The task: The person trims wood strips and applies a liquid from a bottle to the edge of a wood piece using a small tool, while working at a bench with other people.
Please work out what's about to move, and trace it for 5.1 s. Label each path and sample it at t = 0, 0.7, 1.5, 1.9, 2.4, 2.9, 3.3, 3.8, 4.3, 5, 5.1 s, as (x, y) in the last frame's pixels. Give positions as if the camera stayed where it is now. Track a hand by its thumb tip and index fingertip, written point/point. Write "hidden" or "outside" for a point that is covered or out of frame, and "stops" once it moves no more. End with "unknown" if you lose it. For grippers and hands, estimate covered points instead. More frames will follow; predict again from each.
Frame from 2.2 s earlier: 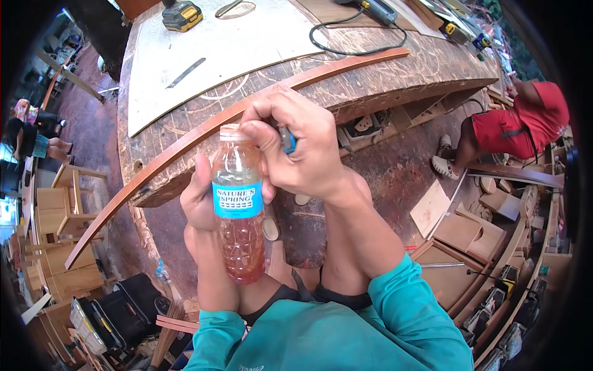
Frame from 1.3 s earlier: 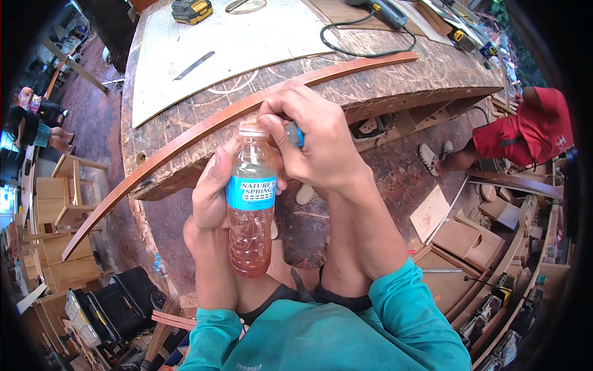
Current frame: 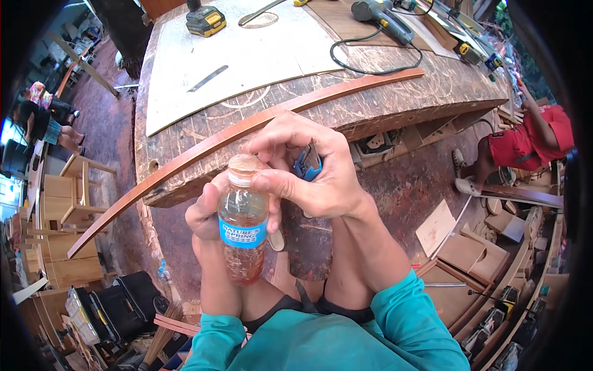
clear plastic bottle with blue label: (243, 225) (246, 189) (262, 190) (261, 201) (268, 220) (266, 232) (269, 213) (272, 183) (275, 196) (254, 210) (255, 213)
blue-handled cutting tool: (309, 163) (325, 156) (303, 162) (317, 158) (322, 163) (298, 172) (325, 158) (332, 167) (338, 171) (313, 173) (314, 175)
left hand: (186, 183)/(265, 160) (265, 220)/(241, 149) (285, 201)/(259, 148) (293, 212)/(251, 133) (283, 235)/(278, 149) (258, 225)/(277, 146) (293, 222)/(293, 163) (291, 180)/(274, 144) (307, 189)/(284, 147) (265, 204)/(264, 150) (268, 204)/(269, 153)
right hand: (257, 177)/(256, 149) (293, 137)/(283, 141) (271, 164)/(270, 151) (282, 181)/(279, 170) (279, 176)/(281, 183) (269, 171)/(273, 177) (289, 153)/(292, 148) (295, 164)/(294, 153) (297, 163)/(299, 152) (265, 167)/(264, 156) (268, 165)/(266, 154)

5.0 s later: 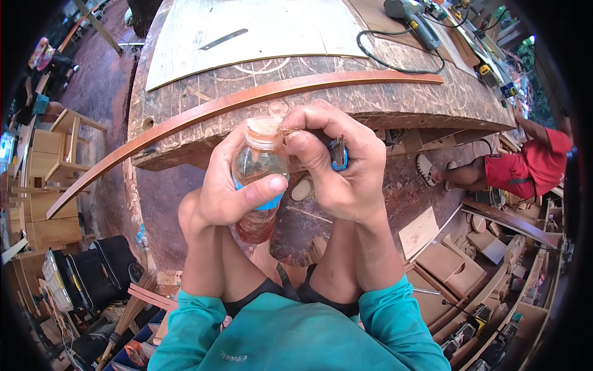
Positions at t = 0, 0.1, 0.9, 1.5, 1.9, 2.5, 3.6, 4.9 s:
clear plastic bottle with blue label: (260, 185) (261, 189) (277, 195) (284, 190) (294, 170) (270, 177) (270, 187) (281, 204)
blue-handled cutting tool: (338, 155) (339, 157) (352, 147) (336, 146) (358, 140) (344, 150) (339, 146) (355, 148)
left hand: (277, 180)/(280, 121) (280, 181)/(285, 125) (305, 182)/(306, 138) (311, 166)/(309, 133) (318, 155)/(294, 119) (256, 172)/(285, 117) (287, 215)/(305, 125) (242, 192)/(313, 145)
right hand: (286, 140)/(286, 126) (289, 137)/(289, 125) (313, 129)/(312, 123) (317, 137)/(320, 119) (333, 114)/(328, 116) (291, 135)/(299, 115) (298, 133)/(297, 126) (312, 130)/(313, 128)

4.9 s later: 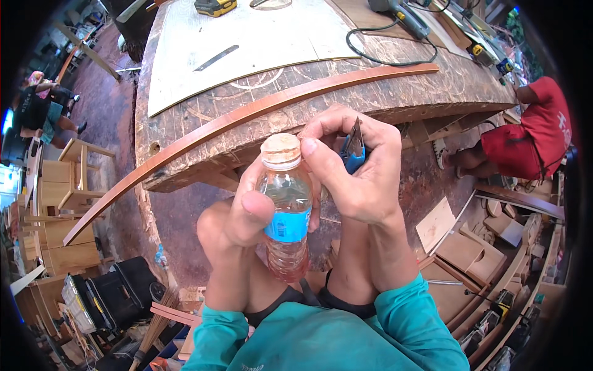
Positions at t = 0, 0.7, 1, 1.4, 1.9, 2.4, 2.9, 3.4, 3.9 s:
clear plastic bottle with blue label: (286, 214) (287, 196) (282, 212) (285, 206) (279, 212) (254, 216) (259, 211) (257, 219) (248, 214)
blue-handled cutting tool: (353, 151) (355, 151) (362, 154) (346, 154) (338, 142) (328, 160) (301, 174) (325, 165) (324, 149)
left hand: (244, 207)/(313, 152) (311, 201)/(295, 131) (247, 186)/(311, 151) (300, 209)/(299, 135) (243, 202)/(303, 157) (171, 194)/(281, 165) (225, 209)/(274, 139) (165, 199)/(291, 161) (163, 190)/(275, 157)
right hand: (308, 139)/(309, 136) (309, 141)/(308, 134) (311, 139)/(312, 124) (305, 138)/(307, 137) (298, 115)/(291, 132) (276, 145)/(275, 134) (284, 148)/(283, 138) (288, 147)/(289, 136) (279, 149)/(284, 118)

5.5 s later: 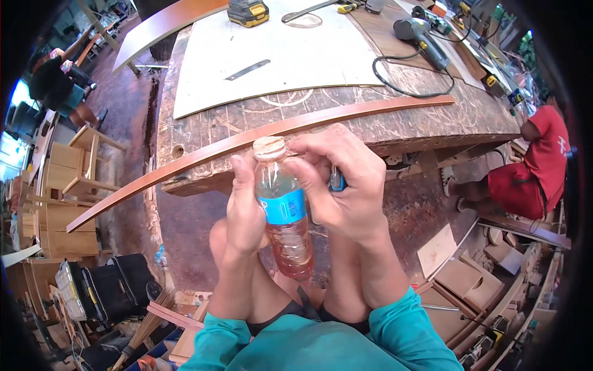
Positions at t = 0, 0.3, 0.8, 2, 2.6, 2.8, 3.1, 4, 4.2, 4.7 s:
clear plastic bottle with blue label: (283, 206) (280, 196) (274, 198) (296, 206) (313, 212) (299, 209) (303, 206) (282, 205) (292, 208) (299, 200)
blue-handled cutting tool: (337, 178) (325, 186) (343, 185) (357, 169) (371, 184) (361, 180) (362, 174) (337, 165) (327, 174) (355, 171)
left hand: (226, 156)/(280, 142) (254, 177)/(268, 150) (243, 200)/(265, 153) (296, 201)/(296, 180) (315, 203)/(309, 179) (312, 202)/(304, 180) (311, 197)/(305, 178) (263, 176)/(290, 173) (272, 178)/(297, 177) (281, 166)/(306, 169)
right hand: (295, 160)/(299, 144) (291, 165)/(287, 148) (304, 166)/(294, 138) (309, 180)/(305, 161) (325, 176)/(325, 154) (322, 170)/(320, 155) (320, 168)/(319, 150) (299, 172)/(297, 165) (305, 170)/(304, 162) (324, 150)/(318, 152)

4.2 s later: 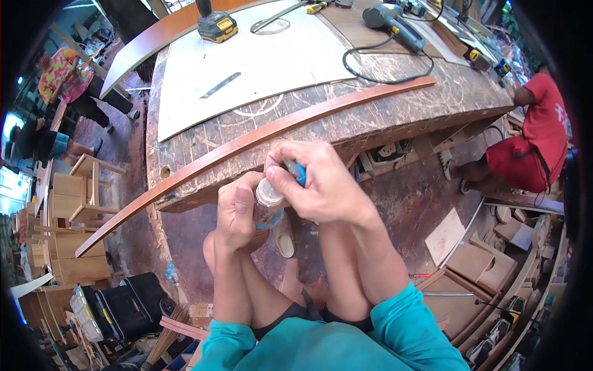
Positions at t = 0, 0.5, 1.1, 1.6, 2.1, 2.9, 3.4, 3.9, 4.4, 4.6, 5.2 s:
clear plastic bottle with blue label: (268, 209) (277, 199) (269, 188) (255, 197) (248, 184) (253, 222) (197, 164) (264, 184) (305, 157) (303, 147) (199, 173)
blue-handled cutting tool: (296, 172) (320, 165) (301, 166) (306, 162) (279, 186) (277, 203) (286, 229) (310, 248) (322, 225) (317, 221) (270, 231)
left hand: (241, 182)/(272, 179) (250, 171)/(280, 169) (246, 159)/(264, 165) (207, 155)/(246, 148) (182, 174)/(213, 142) (179, 205)/(214, 169) (117, 167)/(132, 120) (284, 217)/(213, 87) (367, 156)/(303, 39) (362, 154)/(321, 38) (93, 170)/(139, 111)
right hand: (271, 171)/(273, 163) (287, 149)/(283, 152) (275, 161)/(274, 153) (271, 152)/(267, 150) (241, 217)/(248, 147) (261, 241)/(237, 150) (269, 202)/(240, 160) (351, 191)/(269, 175) (352, 213)/(306, 150) (330, 216)/(301, 149) (263, 220)/(265, 143)

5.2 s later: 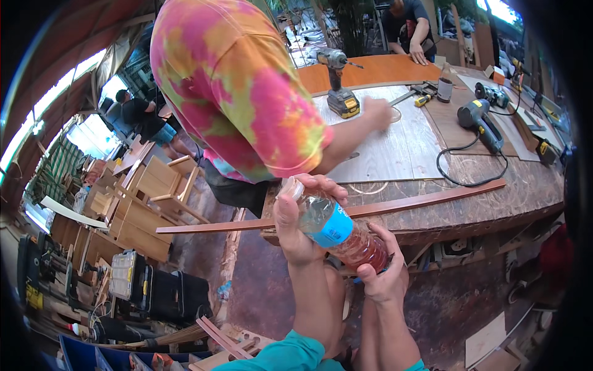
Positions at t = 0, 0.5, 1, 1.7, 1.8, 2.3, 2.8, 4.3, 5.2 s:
clear plastic bottle with blue label: (333, 227) (336, 231) (339, 245) (348, 217) (349, 213) (311, 180) (320, 170) stops
blue-handled cutting tool: (359, 279) (355, 293) (354, 297) (360, 286) (360, 285) (381, 275) (370, 271) stops
left hand: (273, 197)/(315, 177) (301, 212)/(326, 180) (294, 242)/(320, 208) (301, 180)/(325, 154) (317, 182)/(334, 158) (311, 166)/(287, 154) (315, 178)/(281, 169) (363, 212)/(363, 212) (363, 202)/(367, 213)
right hand: (361, 269)/(373, 221) (387, 235)/(356, 246) (383, 235)/(354, 247) (396, 233)/(365, 238) (396, 231)/(366, 236) (398, 227)/(392, 227) (373, 229)/(369, 231) (380, 232)/(364, 217) (393, 230)/(366, 216)

